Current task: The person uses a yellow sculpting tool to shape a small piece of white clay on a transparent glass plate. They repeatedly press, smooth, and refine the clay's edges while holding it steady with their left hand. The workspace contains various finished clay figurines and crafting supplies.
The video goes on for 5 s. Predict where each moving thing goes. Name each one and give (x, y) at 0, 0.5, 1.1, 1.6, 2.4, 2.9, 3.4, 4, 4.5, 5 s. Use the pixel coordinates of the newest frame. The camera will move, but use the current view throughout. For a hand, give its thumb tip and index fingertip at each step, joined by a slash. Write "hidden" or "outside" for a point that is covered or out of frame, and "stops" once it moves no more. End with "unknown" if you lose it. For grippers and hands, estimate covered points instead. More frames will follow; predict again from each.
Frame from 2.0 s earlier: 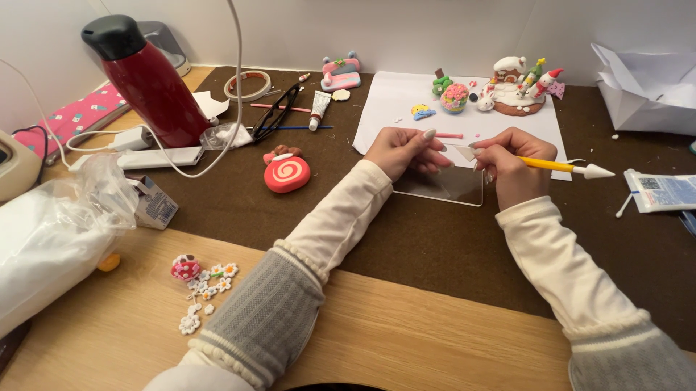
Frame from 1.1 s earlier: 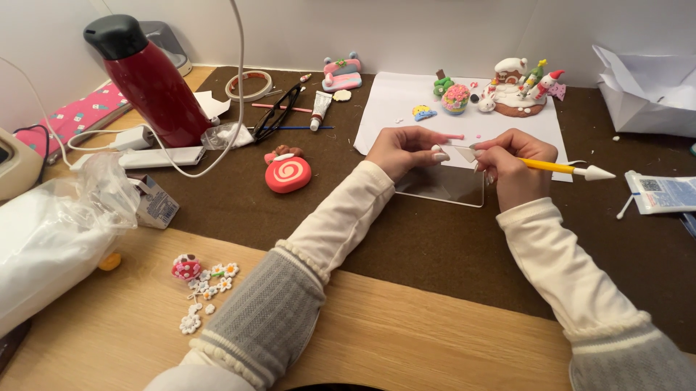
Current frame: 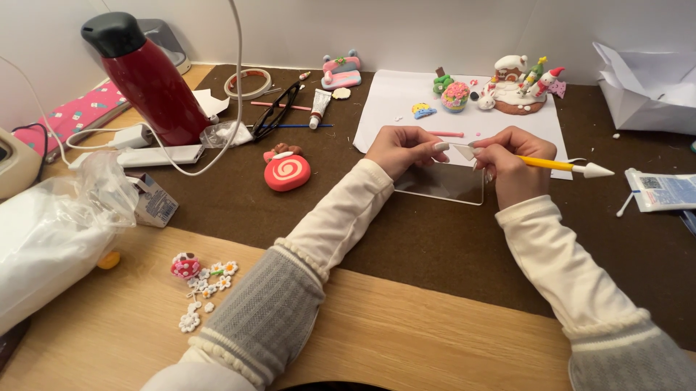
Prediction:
yellow sculpting tool with white tips: (534, 162) (533, 161) (534, 161) (534, 161) (535, 162) (534, 162) (510, 160) (500, 166) (515, 160) (506, 164)
left hand: (445, 145)/(444, 148) (446, 150)/(437, 147) (442, 148)/(441, 142) (444, 140)/(448, 137) (441, 147)/(442, 140) (443, 142)/(445, 132) (457, 160)/(456, 143) (447, 165)/(447, 151) stops
right hand: (482, 148)/(475, 146) (480, 148)/(475, 146) (480, 146)/(474, 145) (481, 147)/(475, 145) (480, 147)/(474, 146) (480, 148)/(474, 144) (460, 155)/(457, 146) (455, 160)/(450, 151) (463, 155)/(462, 143) (457, 160)/(455, 150)

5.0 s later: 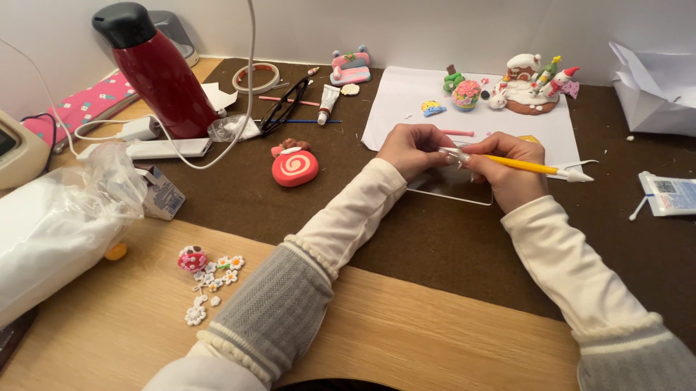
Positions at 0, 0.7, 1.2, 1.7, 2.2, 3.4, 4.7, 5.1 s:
yellow sculpting tool with white tips: (517, 164) (522, 164) (519, 165) (540, 163) (520, 163) stops
right hand: (467, 159)/(465, 148) (470, 157)/(469, 146) (472, 157)/(470, 148) (483, 150)/(481, 142) (469, 154)/(469, 146) stops

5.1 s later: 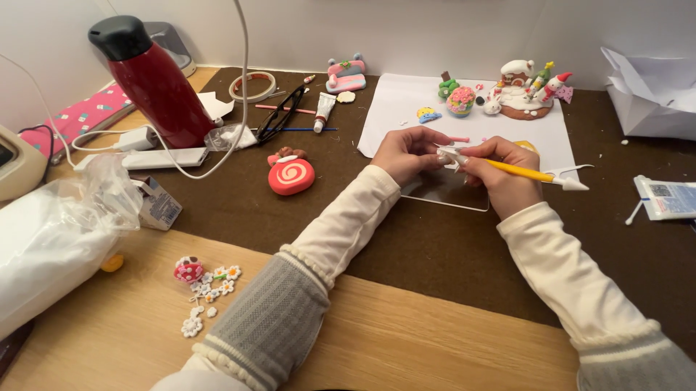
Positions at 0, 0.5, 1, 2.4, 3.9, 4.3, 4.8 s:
yellow sculpting tool with white tips: (514, 171) (517, 169) (513, 168) (515, 170) (522, 170) (513, 171) (531, 170)
left hand: (447, 159)/(449, 141) (448, 159)/(450, 140) (447, 160)/(450, 143) (442, 142)/(444, 139) stops
right hand: (465, 160)/(465, 152) (464, 156)/(465, 148) (461, 157)/(463, 149) (464, 161)/(462, 152) (470, 162)/(467, 157) (463, 161)/(461, 153) (483, 161)/(477, 157)

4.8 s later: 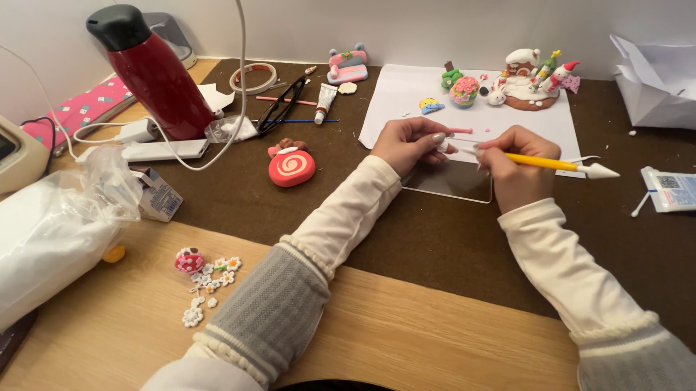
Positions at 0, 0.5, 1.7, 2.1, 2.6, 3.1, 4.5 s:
yellow sculpting tool with white tips: (535, 161) (524, 161) (520, 156) (530, 147) (522, 146) (526, 143) (532, 130)
left hand: (444, 136)/(452, 133) (440, 141)/(451, 130) (446, 151)/(455, 129) (451, 147)/(454, 134) (443, 139)/(449, 124) (457, 154)/(458, 133) (456, 153)/(460, 139)
right hand: (486, 152)/(480, 147) (477, 148)/(474, 142) (471, 148)/(469, 143) (471, 145)/(469, 142) (474, 138)/(471, 138) (486, 126)/(482, 136) (481, 129)/(483, 136)

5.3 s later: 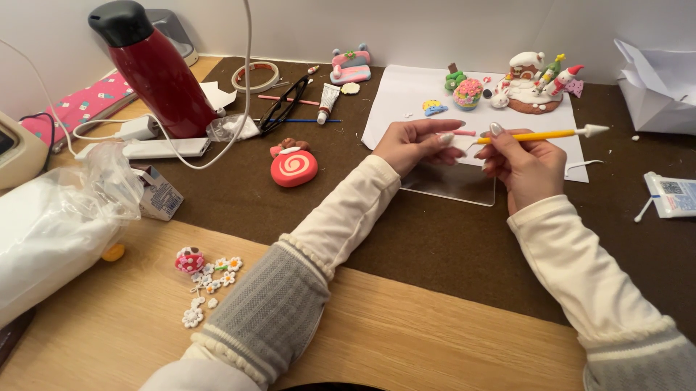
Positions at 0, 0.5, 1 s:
left hand: (452, 140)/(463, 123) (459, 157)/(463, 134) (459, 140)/(461, 142)
right hand: (492, 128)/(489, 136) (499, 126)/(497, 139) (505, 117)/(499, 143)

